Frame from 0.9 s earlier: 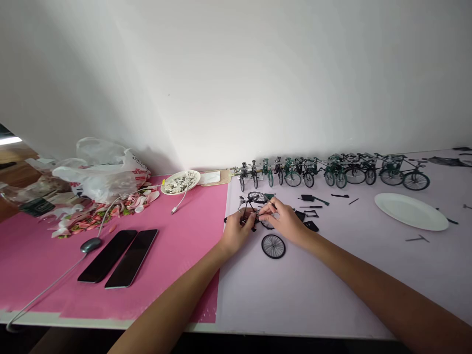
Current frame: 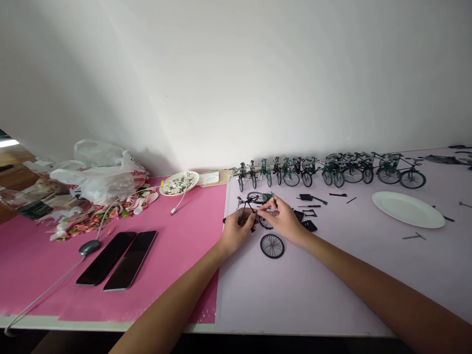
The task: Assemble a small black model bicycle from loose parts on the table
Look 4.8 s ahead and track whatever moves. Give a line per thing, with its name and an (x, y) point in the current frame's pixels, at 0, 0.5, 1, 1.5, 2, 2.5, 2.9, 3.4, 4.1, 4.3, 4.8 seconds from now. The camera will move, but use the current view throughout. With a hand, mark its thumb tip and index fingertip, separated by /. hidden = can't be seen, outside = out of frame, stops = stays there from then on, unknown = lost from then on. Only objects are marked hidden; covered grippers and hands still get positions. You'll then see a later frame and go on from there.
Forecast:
black model bicycle frame: (247, 209) (247, 209) (247, 210) (247, 209) (246, 209) (246, 208) (235, 202) (232, 202) (221, 195) (218, 195) (216, 196)
small screwdriver: (275, 202) (276, 200) (274, 200) (273, 201) (273, 200) (273, 202) (275, 198) (263, 208) (256, 217) (239, 223) (233, 219)
left hand: (258, 214)/(257, 215) (257, 212)/(256, 213) (256, 211)/(254, 218) (256, 214)/(257, 215) (257, 213)/(258, 216) (257, 213)/(258, 215) (245, 204)/(245, 207) (242, 203)/(241, 205) (228, 197)/(228, 195) (224, 197)/(225, 195) (223, 197)/(223, 196)
right hand: (260, 210)/(275, 211) (258, 211)/(277, 209) (258, 214)/(275, 209) (258, 213)/(274, 210) (258, 213)/(274, 210) (258, 213)/(272, 210) (268, 210)/(277, 207) (268, 215)/(271, 215) (256, 223)/(251, 220) (243, 224)/(240, 227) (238, 215)/(234, 222)

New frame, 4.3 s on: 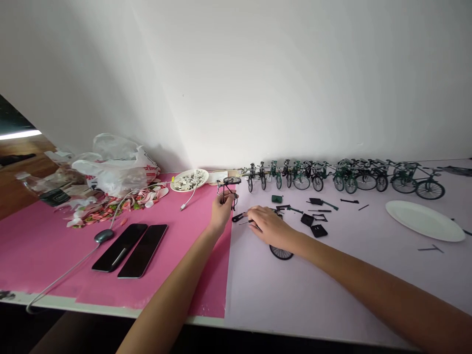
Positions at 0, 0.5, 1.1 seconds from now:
black model bicycle frame: (229, 194) (226, 194) (250, 206)
small screwdriver: (249, 222) (242, 219) (280, 204)
black chain guard piece: (238, 217) (239, 213) (261, 212)
left hand: (235, 196)/(236, 194) (233, 196)/(234, 195) (256, 206)/(257, 205)
right hand: (252, 224)/(250, 226) (248, 215)/(243, 221) (261, 213)/(278, 212)

